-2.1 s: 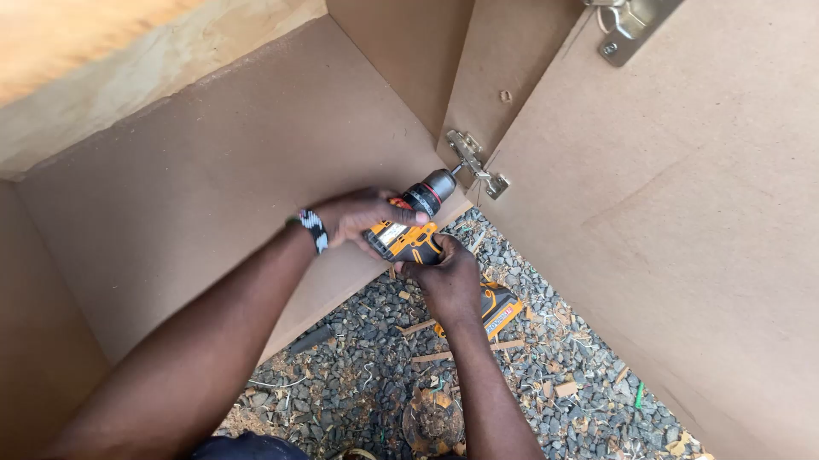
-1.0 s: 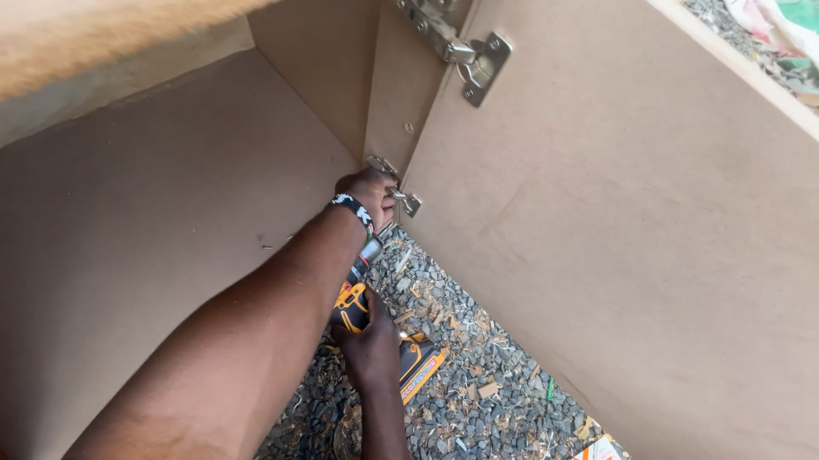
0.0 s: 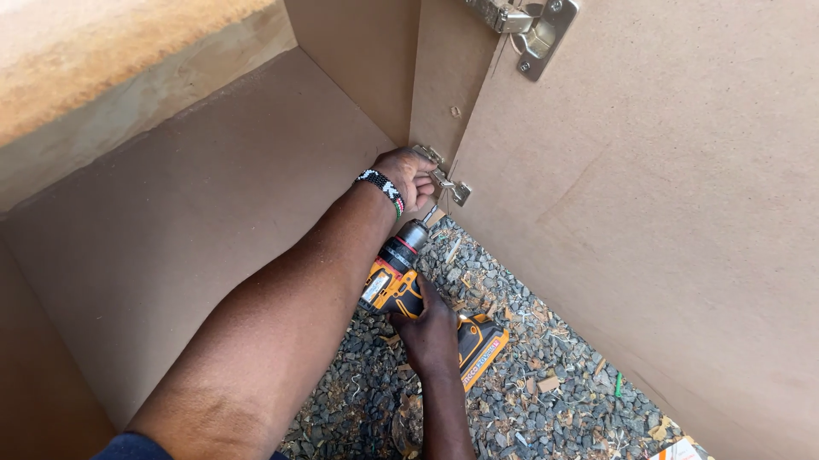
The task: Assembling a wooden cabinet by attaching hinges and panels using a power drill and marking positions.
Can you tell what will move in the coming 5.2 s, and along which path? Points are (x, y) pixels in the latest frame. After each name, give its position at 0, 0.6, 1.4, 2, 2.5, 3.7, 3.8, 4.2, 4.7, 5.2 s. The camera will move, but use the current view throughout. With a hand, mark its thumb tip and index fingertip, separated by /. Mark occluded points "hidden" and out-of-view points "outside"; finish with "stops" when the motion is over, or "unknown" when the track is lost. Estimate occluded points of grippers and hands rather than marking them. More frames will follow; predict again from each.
orange and black cordless drill: (404, 291) (398, 284) (414, 302) (413, 308) (415, 291) (396, 272) stops
left hand: (439, 166)/(430, 171) (433, 171)/(428, 177) (439, 178)/(434, 177) (441, 173)/(437, 177) (413, 177)/(421, 169) (440, 187)/(439, 179) (446, 188)/(444, 181) (450, 183)/(441, 173) (450, 180)/(442, 168) (449, 186)/(443, 174)
right hand: (387, 313)/(416, 270) (382, 300)/(408, 258) (391, 323)/(420, 278) (394, 332)/(419, 285) (398, 323)/(418, 277) (373, 296)/(404, 258) stops

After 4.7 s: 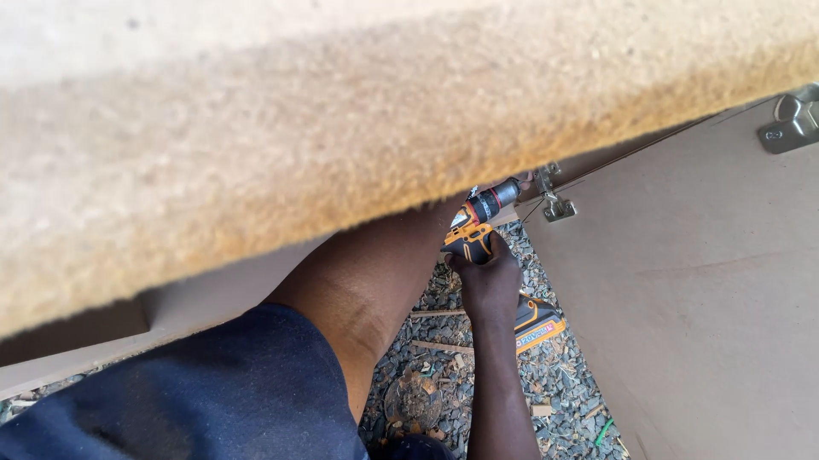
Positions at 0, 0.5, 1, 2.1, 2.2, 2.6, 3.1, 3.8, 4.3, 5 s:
orange and black cordless drill: (476, 240) (479, 243) (477, 247) (478, 250) (479, 251) (482, 258) (483, 265) (484, 265) (475, 271) (474, 243)
left hand: (551, 179)/(545, 164) (546, 184)/(543, 171) (537, 189)/(537, 177) (535, 194)/(533, 184) (532, 196)/(531, 186) (525, 181)/(527, 177) (517, 164)/(515, 172) (517, 171)/(517, 164) (492, 222)/(476, 226) (477, 227)/(465, 208)
right hand: (446, 254)/(487, 234) (446, 257)/(482, 234) (445, 262)/(482, 245) (447, 267)/(489, 248) (447, 268)/(490, 248) (452, 277)/(491, 250) (457, 281)/(493, 251) (457, 280)/(495, 251) (451, 292)/(489, 262) (440, 266)/(482, 246)

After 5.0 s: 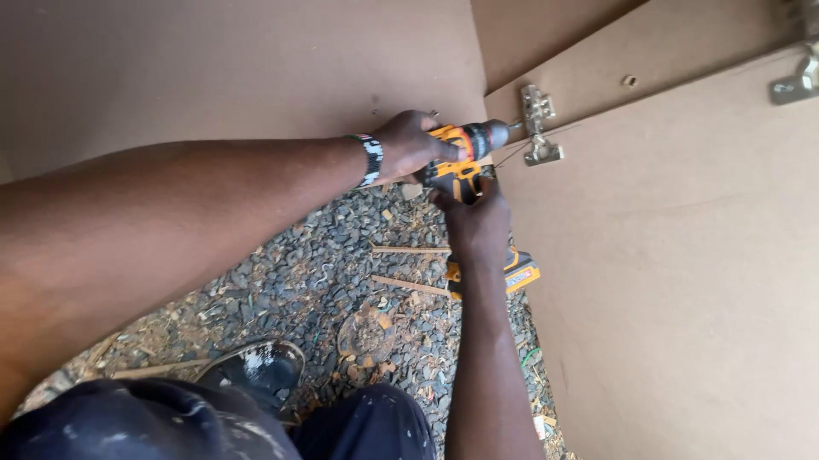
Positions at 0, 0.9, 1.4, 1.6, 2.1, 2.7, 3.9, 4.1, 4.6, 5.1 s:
orange and black cordless drill: (463, 175) (469, 169) (464, 170) (464, 170) (466, 168) (465, 170) (420, 236) (419, 261) (449, 325) (435, 279)
left hand: (471, 158)/(452, 140) (472, 149)/(456, 129) (472, 149)/(455, 133) (474, 150)/(460, 134) (476, 147)/(461, 130) (473, 152)/(458, 128) (454, 118)/(451, 138) (441, 140)/(443, 125) (425, 218)/(431, 217) (410, 211)/(418, 204)
right hand: (431, 193)/(469, 181) (441, 187)/(464, 190) (438, 186)/(459, 193) (439, 186)/(459, 191) (437, 180)/(464, 183) (434, 181)/(463, 183) (407, 262)/(434, 221) (403, 289)/(433, 247) (438, 350)/(461, 313) (430, 296)/(445, 262)

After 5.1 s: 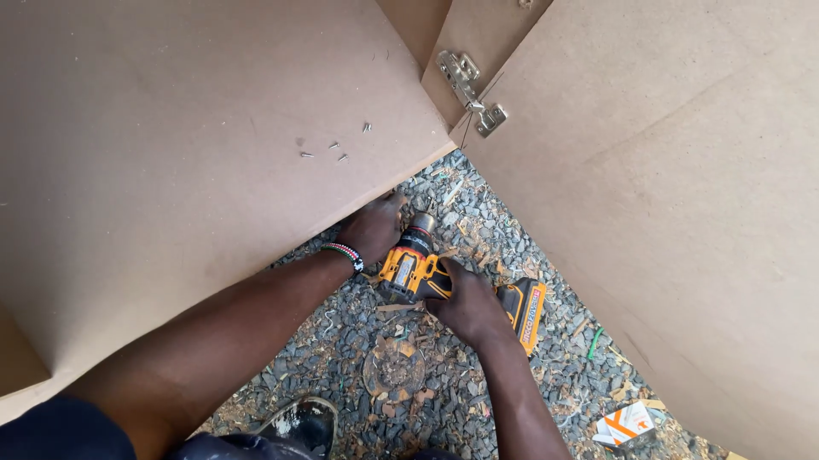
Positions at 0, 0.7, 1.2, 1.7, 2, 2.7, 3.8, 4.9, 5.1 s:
orange and black cordless drill: (430, 281) (437, 304) (439, 320) (426, 321) (415, 310) (491, 193) (491, 48) (491, 67) (497, 103)
wooden cabinet door with metal hinges: (665, 185) (665, 185) (665, 185) (665, 185) (665, 185) (665, 185) (665, 185) (665, 185) outside
left hand: (397, 216)/(405, 206) (428, 186)/(437, 210) (426, 198)/(433, 183) (325, 140)/(309, 134) (326, 146)/(320, 142) outside outside outside outside
right hand: (426, 302)/(440, 259) (443, 330)/(444, 281) (442, 353)/(453, 286) (424, 351)/(439, 284) (411, 344)/(431, 276) (450, 235)/(516, 137) (391, 80)/(510, 10) (400, 110)/(492, 67) (433, 139)/(534, 76)

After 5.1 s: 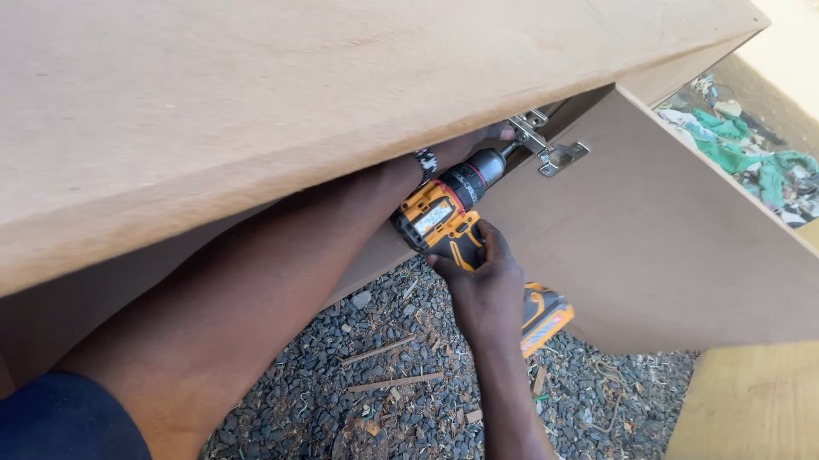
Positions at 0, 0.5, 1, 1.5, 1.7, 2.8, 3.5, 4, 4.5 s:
orange and black cordless drill: (461, 235) (476, 282) (499, 322) (495, 330) (498, 333) (514, 358) (499, 374) (452, 388) (386, 363)
wooden cabinet door with metal hinges: (646, 243) (637, 233) (635, 233) (635, 233) (637, 237) (666, 255) (637, 239) (558, 230) (558, 230)
left hand: (517, 119)/(507, 107) (512, 131)/(516, 115) (526, 131)/(520, 122) (519, 126)/(515, 131) (523, 140)/(517, 134) (562, 185)/(530, 158) (518, 163)/(496, 148) (347, 210)/(346, 204) (306, 251)/(310, 251)
right hand: (428, 252)/(478, 222) (465, 308)/(496, 253) (482, 347)/(514, 294) (474, 356)/(506, 300) (480, 357)/(510, 300) (488, 378)/(523, 329) (480, 400)/(512, 349) (439, 417)/(460, 358) (373, 388)/(397, 346)

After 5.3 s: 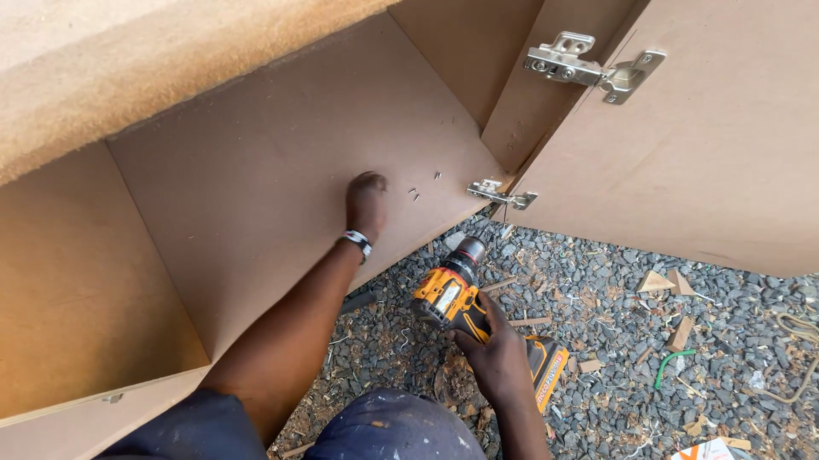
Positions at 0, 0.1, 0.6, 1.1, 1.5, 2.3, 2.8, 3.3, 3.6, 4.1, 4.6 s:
orange and black cordless drill: (468, 312) (471, 311) (456, 316) (463, 323) (469, 323) (474, 339) (480, 356) outside outside (484, 284) (378, 172)
handful of small metal screws: (415, 192) (415, 192) (413, 186) (408, 180) (405, 167) hidden hidden (447, 230) hidden hidden hidden
left hand: (384, 186)/(386, 185) (406, 187)/(401, 183) (403, 185)/(407, 187) (409, 181)/(399, 170) (400, 167)/(403, 170) (437, 177)/(435, 177) (427, 176)/(420, 184) (454, 196)/(444, 223) (388, 268)/(413, 352) (136, 341)/(163, 406) (211, 164)/(235, 146)
right hand: (452, 334)/(481, 291) (455, 334)/(484, 291) (444, 341)/(468, 289) (449, 348)/(472, 297) (453, 350)/(476, 301) (463, 362)/(489, 315) (467, 381)/(495, 328) outside/(565, 416) outside (490, 375)/(496, 227) (385, 208)/(375, 132)

